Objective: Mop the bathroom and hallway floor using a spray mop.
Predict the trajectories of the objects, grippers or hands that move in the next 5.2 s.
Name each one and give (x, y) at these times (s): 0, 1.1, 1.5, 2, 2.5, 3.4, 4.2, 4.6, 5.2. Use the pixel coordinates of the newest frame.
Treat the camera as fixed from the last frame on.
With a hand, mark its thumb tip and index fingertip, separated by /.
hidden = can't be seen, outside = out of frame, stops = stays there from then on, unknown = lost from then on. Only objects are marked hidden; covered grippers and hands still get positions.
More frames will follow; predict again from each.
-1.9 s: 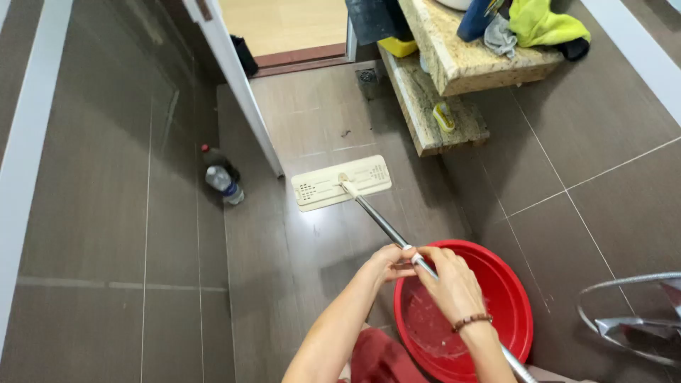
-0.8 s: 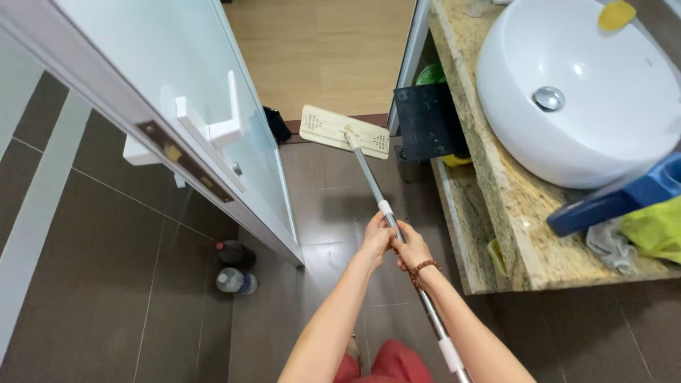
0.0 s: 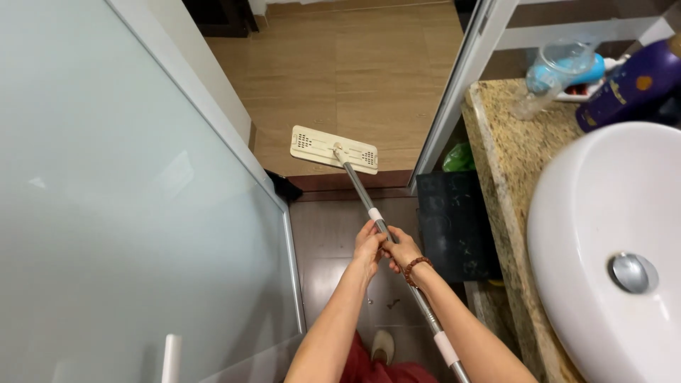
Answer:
flat mop with metal handle: (375, 214) (328, 98) (319, 63) (288, 40) (252, 26) (210, 13) (135, 6) (153, 27) (105, 33)
left hand: (384, 232)/(379, 219) (338, 106)/(337, 105) (329, 68)/(329, 67) (299, 41)/(300, 41) (263, 25)/(264, 24) (227, 14)/(227, 16) (152, 6)/(150, 8) (168, 26)/(168, 28) (119, 29)/(123, 26)
right hand: (383, 242)/(389, 225) (337, 110)/(335, 107) (331, 73)/(330, 70) (303, 43)/(298, 47) (268, 31)/(264, 32) (222, 3)/(218, 6) outside/(143, 2) (164, 21)/(163, 25) (121, 32)/(118, 35)

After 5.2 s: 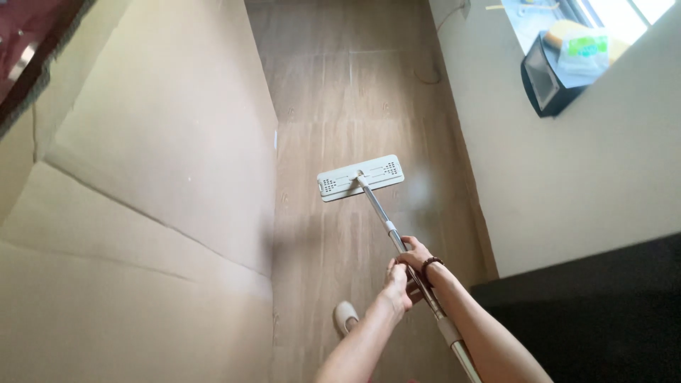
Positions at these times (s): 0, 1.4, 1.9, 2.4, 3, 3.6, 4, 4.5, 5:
flat mop with metal handle: (389, 227) (390, 40) (382, 8) outside outside outside outside outside outside
left hand: (401, 255)/(411, 254) (400, 53)/(397, 56) (393, 24)/(381, 27) outside outside outside outside outside outside
right hand: (399, 256)/(401, 236) (394, 48)/(400, 53) (394, 14)/(396, 21) (383, 2)/(382, 9) outside outside outside outside outside

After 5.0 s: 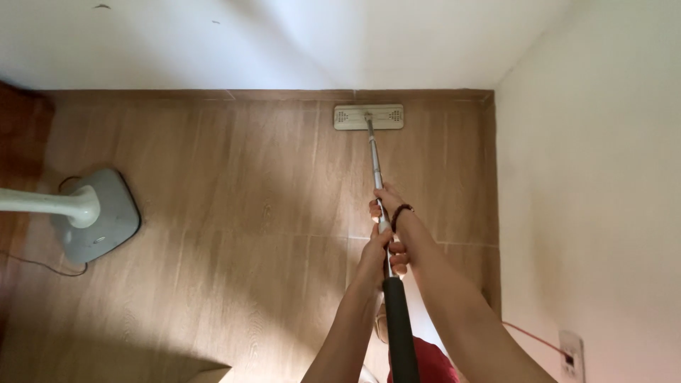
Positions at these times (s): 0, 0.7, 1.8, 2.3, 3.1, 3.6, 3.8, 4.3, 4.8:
flat mop with metal handle: (378, 181) (412, 293) (446, 171) (450, 259) (484, 250) (490, 176) (492, 163) (468, 195) (401, 277)
left hand: (389, 229)/(387, 227) (430, 370)/(426, 364) (460, 216)/(462, 210) (469, 320)/(470, 330) (525, 325)/(526, 334) (518, 216)/(525, 230) (520, 204)/(529, 212) (495, 245)/(496, 244) (424, 340)/(428, 358)
right hand: (374, 191)/(378, 188) (404, 288)/(411, 287) (433, 184)/(435, 181) (435, 256)/(440, 263) (469, 256)/(470, 253) (475, 188)/(477, 183) (478, 177)/(481, 172) (459, 207)/(469, 196) (393, 274)/(399, 275)

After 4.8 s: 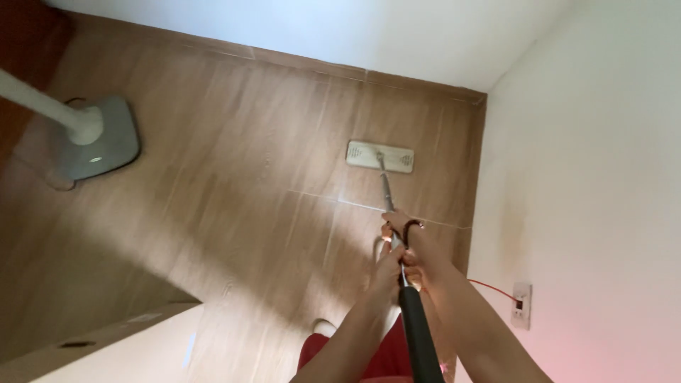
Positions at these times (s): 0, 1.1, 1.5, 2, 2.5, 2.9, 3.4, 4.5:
flat mop with metal handle: (389, 204) (360, 112) (358, 122) (315, 196) (307, 187) (313, 125) (315, 98) (270, 138)
left hand: (404, 243)/(405, 254) (363, 134)/(364, 132) (358, 146)/(357, 140) (310, 234)/(309, 224) (296, 225)/(298, 218) (299, 151)/(301, 146) (305, 121)/(306, 116) (262, 169)/(263, 162)
right hand: (380, 213)/(384, 216) (354, 130)/(361, 129) (355, 138)/(360, 137) (315, 207)/(323, 205) (306, 199)/(316, 197) (311, 142)/(322, 139) (316, 114)/(320, 115) (274, 155)/(283, 151)

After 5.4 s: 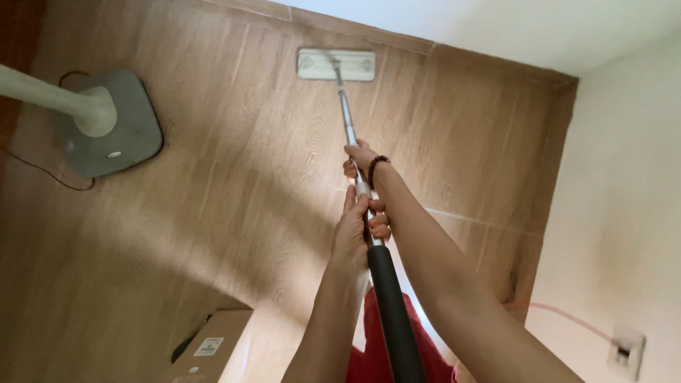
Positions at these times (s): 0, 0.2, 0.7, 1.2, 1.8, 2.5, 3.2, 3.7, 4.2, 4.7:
flat mop with metal handle: (350, 135) (347, 184) (365, 306) (428, 327) (459, 283) (434, 376) outside (461, 321) (477, 311) outside
left hand: (362, 196)/(354, 182) (363, 251)/(356, 234) outside/(390, 379) outside (485, 368)/(477, 343) outside outside (458, 350)/(447, 318) (471, 340)/(461, 310) outside
right hand: (343, 148)/(351, 140) (339, 190)/(344, 181) (355, 298)/(358, 285) (413, 325)/(411, 309) (441, 279)/(437, 276) outside outside outside/(468, 381) outside/(485, 371) outside

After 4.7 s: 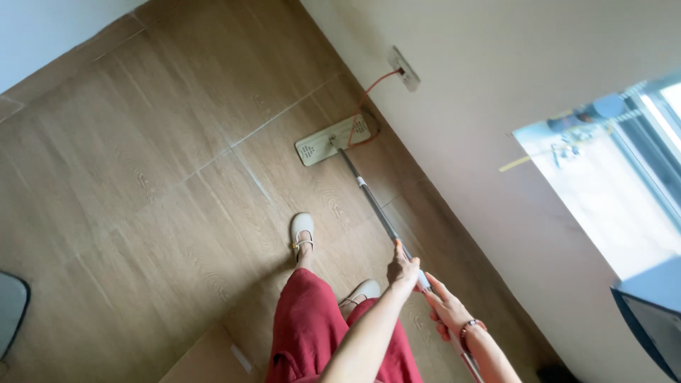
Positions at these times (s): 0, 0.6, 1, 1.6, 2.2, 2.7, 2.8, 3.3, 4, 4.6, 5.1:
flat mop with metal handle: (383, 218) (387, 193) (351, 128) (349, 181) (353, 251) (263, 187) (247, 176) (259, 212) (327, 303) (224, 258) (221, 258)
left hand: (416, 259)/(396, 238) (414, 223)/(395, 209) (361, 151)/(348, 150) (382, 206)/(374, 195) (406, 282)/(405, 274) (293, 222)/(290, 209) (277, 210)/(275, 200) (296, 224)/(285, 218) (375, 317)/(363, 301) (246, 274)/(242, 265) (240, 268)/(236, 262)
right hand: (427, 293)/(428, 275) (425, 244)/(428, 230) (368, 151)/(373, 146) (381, 225)/(386, 210) (409, 307)/(410, 286) (285, 212)/(291, 195) (264, 198)/(270, 180) (297, 258)/(302, 235) (384, 364)/(383, 333) (240, 282)/(249, 261) (257, 282)/(256, 259)

